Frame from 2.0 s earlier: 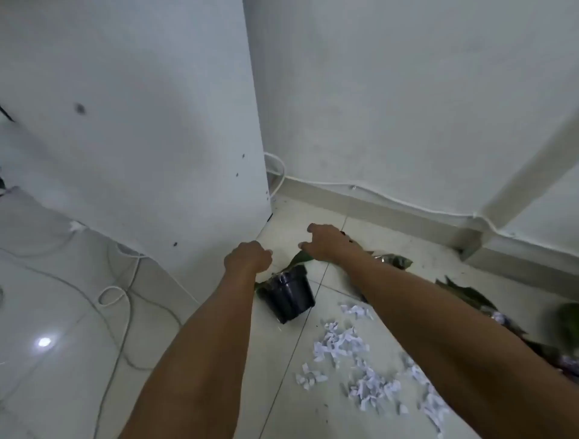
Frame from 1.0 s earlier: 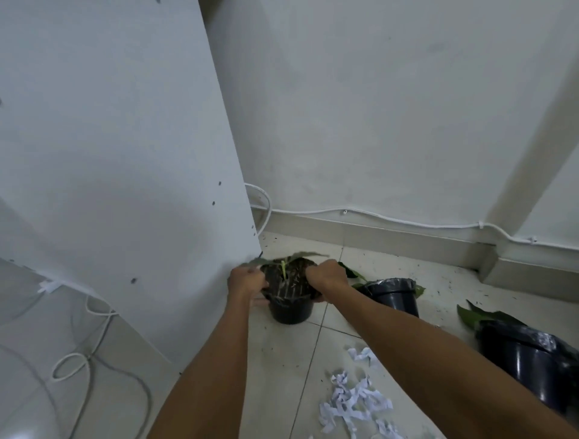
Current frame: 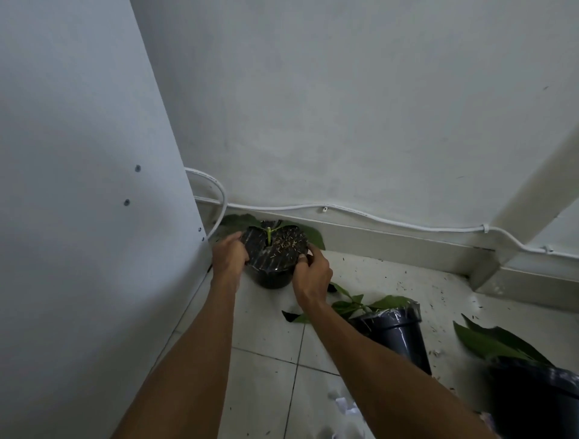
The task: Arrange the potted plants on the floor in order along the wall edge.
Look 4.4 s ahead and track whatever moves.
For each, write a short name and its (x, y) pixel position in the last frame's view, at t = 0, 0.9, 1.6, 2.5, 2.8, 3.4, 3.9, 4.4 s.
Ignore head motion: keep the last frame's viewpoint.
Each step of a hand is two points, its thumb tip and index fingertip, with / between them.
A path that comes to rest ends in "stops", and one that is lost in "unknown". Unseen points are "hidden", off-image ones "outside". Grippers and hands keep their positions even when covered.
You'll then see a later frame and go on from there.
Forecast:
black pot with many-leaved plant: (394, 337) (394, 337) (399, 349) (370, 271) (365, 263) stops
black pot with two upright leaves: (536, 398) (536, 398) (536, 398) (536, 398) (536, 398) (536, 398) (536, 398) (543, 410)
left hand: (241, 257)/(243, 233) (309, 265)/(295, 251) (369, 322)/(362, 332) (345, 272)/(334, 260) (341, 267)/(328, 258) (358, 264)/(330, 261) (490, 329)/(460, 328) (518, 373)/(500, 369)
right hand: (305, 258)/(308, 243) (380, 266)/(389, 275) (417, 305)/(415, 310) (409, 280)/(405, 270) (401, 272)/(396, 266) (443, 275)/(434, 280) outside outside

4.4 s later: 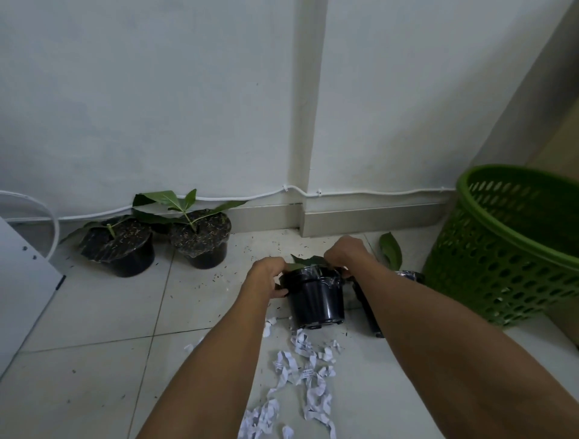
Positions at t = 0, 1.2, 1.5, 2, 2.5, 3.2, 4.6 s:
black pot with two upright leaves: (314, 295) (266, 237) (267, 231) stops
black pot with one large leaf: (380, 300) (380, 300) (380, 300) (380, 300) (380, 300) (388, 302) (329, 237)
left hand: (292, 277)/(287, 279) (239, 245)/(236, 231) (249, 246)/(240, 235) (255, 255)/(257, 249) (348, 263)/(331, 270) (359, 283)/(359, 286) (299, 251)/(293, 238)
right hand: (334, 261)/(336, 263) (290, 239)/(292, 232) (289, 235)/(301, 226) (309, 233)/(306, 235) (406, 254)/(414, 259) (404, 272)/(406, 278) (360, 254)/(360, 253)

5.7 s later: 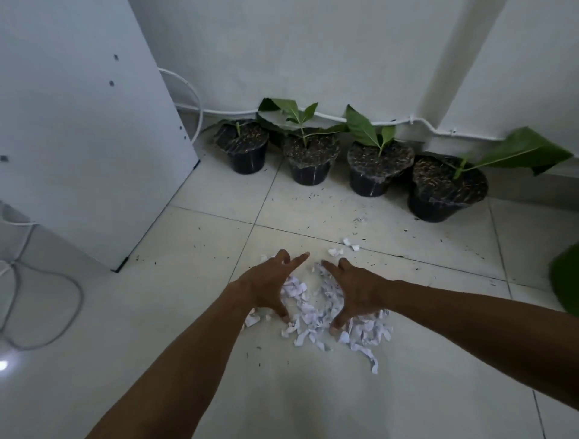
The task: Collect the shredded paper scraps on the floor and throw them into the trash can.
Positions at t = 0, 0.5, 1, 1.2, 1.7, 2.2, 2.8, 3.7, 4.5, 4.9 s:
large bunch of paper scraps: (309, 306) (303, 303) (299, 291) (302, 284) (400, 194) outside hidden hidden hidden hidden
small bunch of paper scraps: (366, 337) (366, 337) (366, 337) (366, 337) (366, 337) (366, 337) (366, 337) (366, 337) (324, 270) (336, 255)
small bunch of paper scraps: hidden hidden hidden hidden (307, 292) (307, 292) (307, 292) (307, 292) (294, 272) (314, 248)
left hand: (290, 324)/(308, 253) (281, 319)/(283, 261) (291, 296)/(283, 289) (294, 281)/(281, 285) (385, 196)/(379, 197) outside outside (307, 268)/(308, 243) (298, 275)/(290, 249) (325, 265)/(323, 236)
right hand: (330, 330)/(320, 260) (317, 336)/(321, 264) (303, 304)/(307, 275) (312, 286)/(318, 277) (417, 208)/(423, 202) outside outside (372, 312)/(389, 281) (321, 271)/(333, 245) (336, 237)/(343, 218)

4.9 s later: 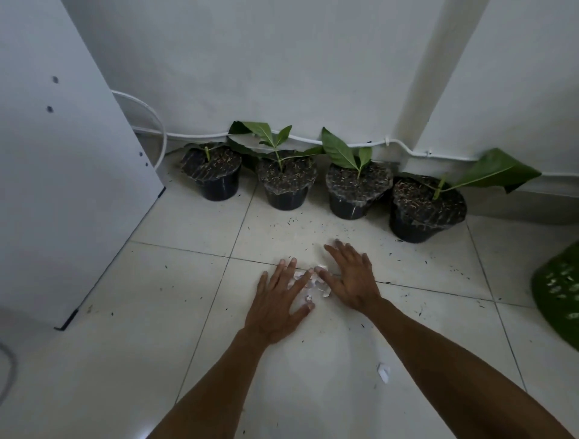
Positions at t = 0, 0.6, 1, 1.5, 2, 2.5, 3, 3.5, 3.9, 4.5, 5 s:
small bunch of paper scraps: (321, 285) (353, 317) (339, 314) (352, 314) outside outside hidden hidden hidden hidden hidden
small bunch of paper scraps: (299, 284) (284, 309) (287, 306) (285, 304) (285, 304) (285, 304) (285, 304) (285, 304) (285, 304) (257, 322) (278, 317)
left hand: (311, 301)/(307, 267) (283, 334)/(271, 297) (293, 320)/(281, 286) (298, 310)/(285, 284) (501, 232)/(491, 204) outside outside (327, 264)/(320, 231) (252, 343)/(236, 285) (222, 315)/(214, 281) (239, 309)/(232, 279)
right hand: (320, 268)/(326, 245) (363, 368)/(372, 312) (330, 326)/(333, 287) (357, 330)/(359, 326) outside outside outside (418, 251)/(424, 238) (324, 262)/(337, 239) (245, 341)/(247, 302) (266, 314)/(273, 315)

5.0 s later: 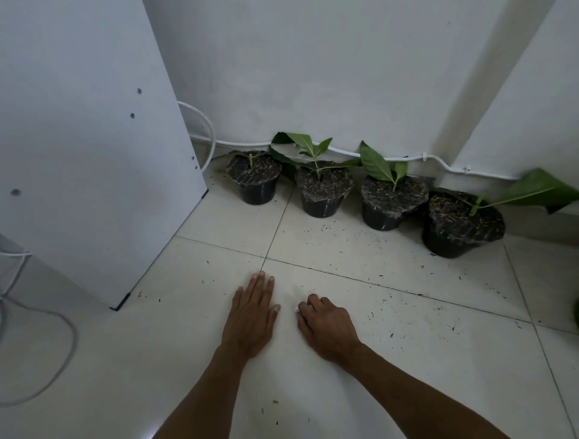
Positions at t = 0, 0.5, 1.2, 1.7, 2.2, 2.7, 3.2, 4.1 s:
small bunch of paper scraps: (312, 317) (374, 317) (435, 327) (387, 314) (407, 325) outside outside hidden
left hand: (274, 306)/(269, 277) (300, 298)/(294, 269) (363, 293)/(355, 262) (340, 295)/(334, 265) (356, 292)/(349, 261) outside outside outside
right hand: (300, 313)/(307, 315) (367, 313)/(375, 325) (423, 319)/(429, 332) (369, 299)/(380, 304) (411, 323)/(407, 317) outside outside outside

